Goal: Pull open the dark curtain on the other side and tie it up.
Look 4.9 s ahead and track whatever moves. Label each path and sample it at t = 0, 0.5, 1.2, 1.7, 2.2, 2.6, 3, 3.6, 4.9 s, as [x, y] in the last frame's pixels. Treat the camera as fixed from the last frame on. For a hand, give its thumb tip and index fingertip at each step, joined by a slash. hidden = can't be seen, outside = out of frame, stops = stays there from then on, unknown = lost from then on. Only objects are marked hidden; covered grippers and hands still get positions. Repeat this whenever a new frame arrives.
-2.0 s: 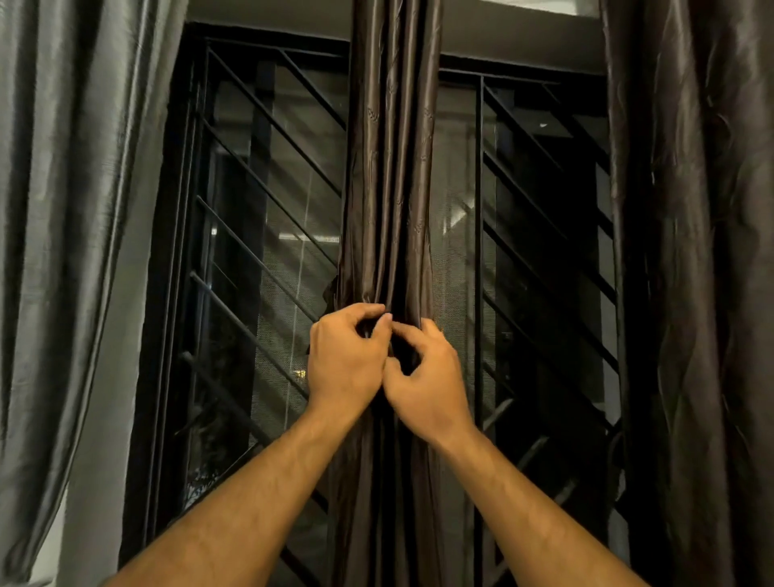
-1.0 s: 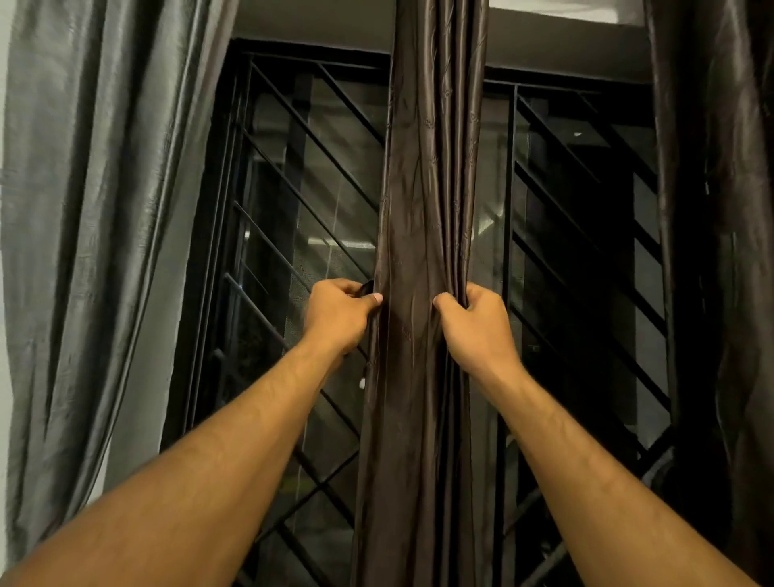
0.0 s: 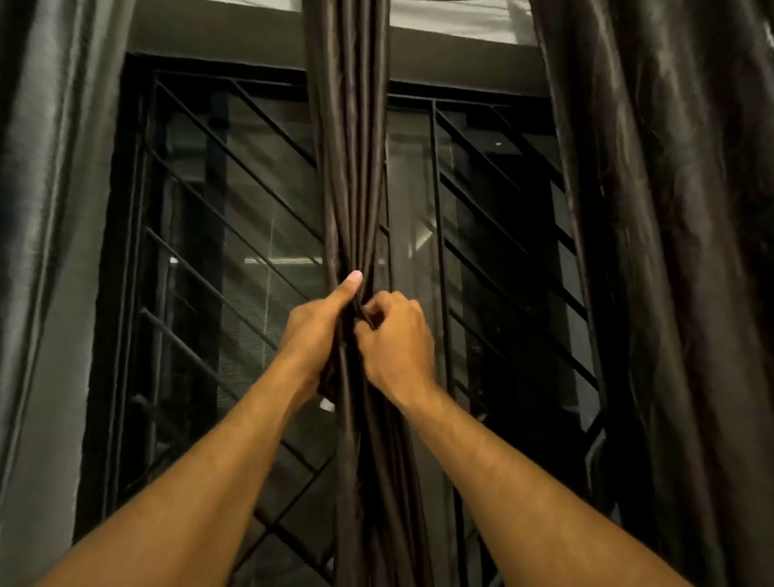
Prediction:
dark brown curtain: [354, 284] [349, 294] [345, 300] [355, 317] [360, 317] [362, 329] [366, 327] [354, 324] [354, 315]
left hand: [365, 278]/[369, 310] [361, 304]/[365, 312] [363, 297]/[328, 327] [342, 316]/[349, 332] [351, 356]/[366, 339] [342, 376]/[345, 369] [348, 332]/[354, 334] [345, 346]/[340, 350] [337, 341]/[327, 332]
right hand: [359, 320]/[359, 322] [369, 311]/[362, 309] [372, 308]/[372, 323] [353, 345]/[353, 364] [364, 331]/[344, 354] [365, 359]/[366, 363] [357, 373]/[346, 377] [354, 334]/[358, 337] [334, 324]/[334, 316]

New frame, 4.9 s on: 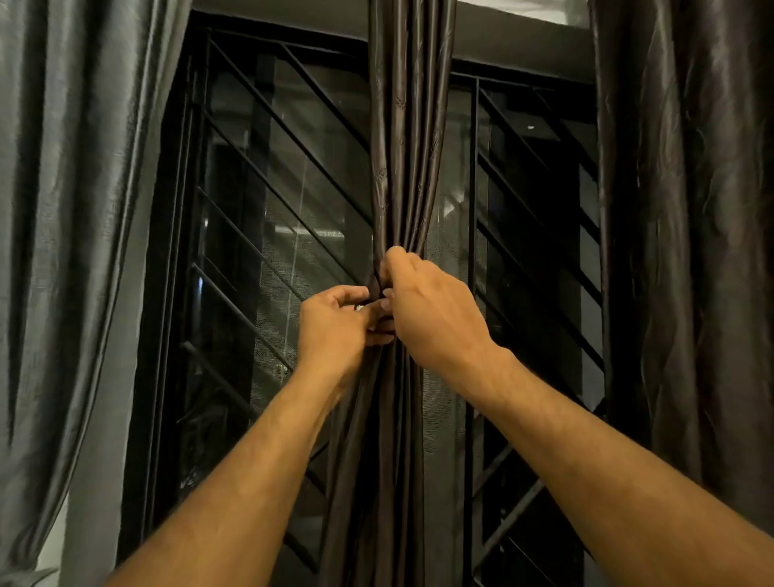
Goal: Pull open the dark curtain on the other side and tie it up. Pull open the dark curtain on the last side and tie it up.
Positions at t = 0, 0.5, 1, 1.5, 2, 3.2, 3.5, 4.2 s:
dark brown curtain: [387, 284] [399, 285] [439, 17] stops
dark brown curtain: [687, 272] [687, 272] [687, 272] [687, 272] [734, 208] [698, 176] [666, 182] [595, 177]
left hand: [387, 303]/[376, 295] [346, 298]/[345, 307] [426, 334]/[422, 343] [752, 318]/[735, 318] [659, 202]/[614, 151] [616, 144]/[620, 153] [611, 143]/[622, 155] [581, 147]/[600, 152]
right hand: [388, 287]/[390, 279] [424, 268]/[431, 274] [443, 344]/[452, 351] [736, 313]/[740, 315] [716, 227]/outside [612, 200]/[596, 183] [632, 176]/[621, 168] [585, 185]/[563, 165]

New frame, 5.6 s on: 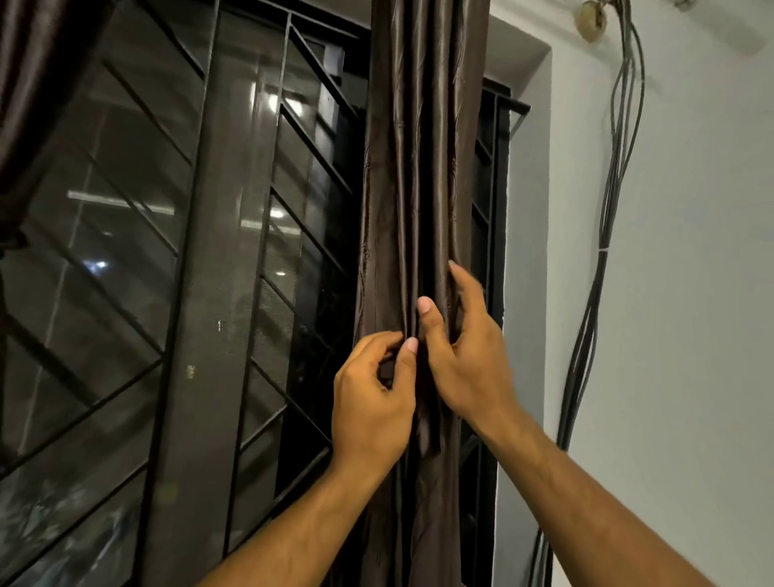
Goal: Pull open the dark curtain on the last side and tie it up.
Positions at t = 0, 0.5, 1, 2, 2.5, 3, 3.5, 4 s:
dark brown curtain: [417, 290] [409, 387] [406, 401] [391, 406] [393, 399] [394, 414] [393, 420] [409, 439]
left hand: [411, 341]/[411, 333] [395, 462]/[388, 440] [391, 483]/[380, 450] [310, 480]/[320, 455] [380, 483]/[383, 465] [357, 473]/[358, 469] [366, 470]/[362, 465] [342, 491]/[333, 478]
right hand: [425, 299]/[451, 256] [410, 430]/[425, 412] [402, 457]/[400, 461] [424, 469]/[450, 451] [389, 474]/[358, 487] [407, 475]/[403, 459] [401, 452]/[393, 495] [429, 461]/[411, 445]

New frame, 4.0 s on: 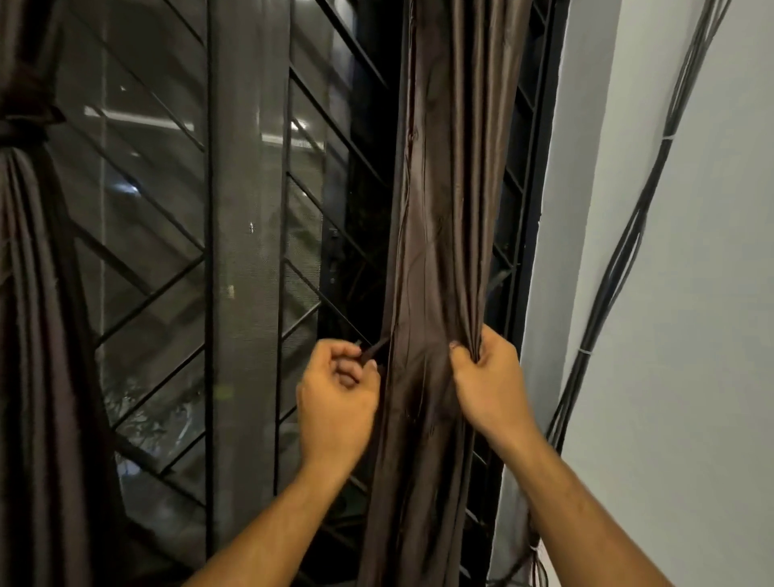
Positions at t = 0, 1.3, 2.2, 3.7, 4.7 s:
dark brown curtain: [435, 321] [429, 332] [407, 303] [409, 333] [408, 377]
left hand: [374, 364]/[365, 351] [420, 360]/[427, 375] [390, 336]/[408, 323] [397, 342]/[415, 338] [378, 388]/[390, 408]
right hand: [454, 342]/[438, 326] [430, 339]/[426, 333] [396, 334]/[402, 338] [414, 336]/[416, 350] [436, 387]/[415, 403]

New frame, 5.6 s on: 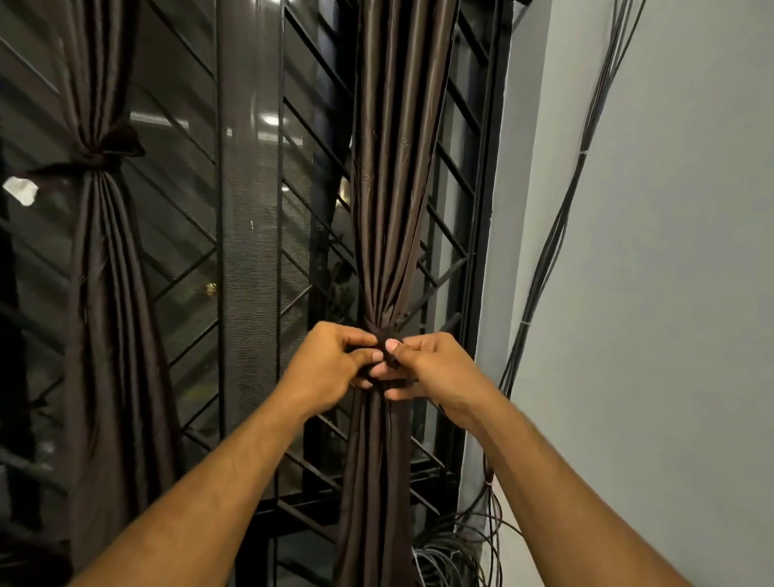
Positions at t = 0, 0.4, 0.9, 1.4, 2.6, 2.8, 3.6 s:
dark brown curtain: [385, 321] [379, 327] [374, 325] [364, 328] [365, 328] [379, 331] [389, 350]
left hand: [374, 351]/[386, 347] [365, 340]/[366, 342] [371, 339]/[370, 351] [370, 358]/[367, 360] [364, 355]/[355, 344] [376, 355]/[368, 353] [366, 408]/[353, 414]
right hand: [391, 341]/[375, 358] [381, 370]/[372, 360] [373, 358]/[371, 350] [373, 351]/[373, 344] [371, 347]/[369, 340] [405, 338]/[391, 336] [389, 371]/[402, 393]

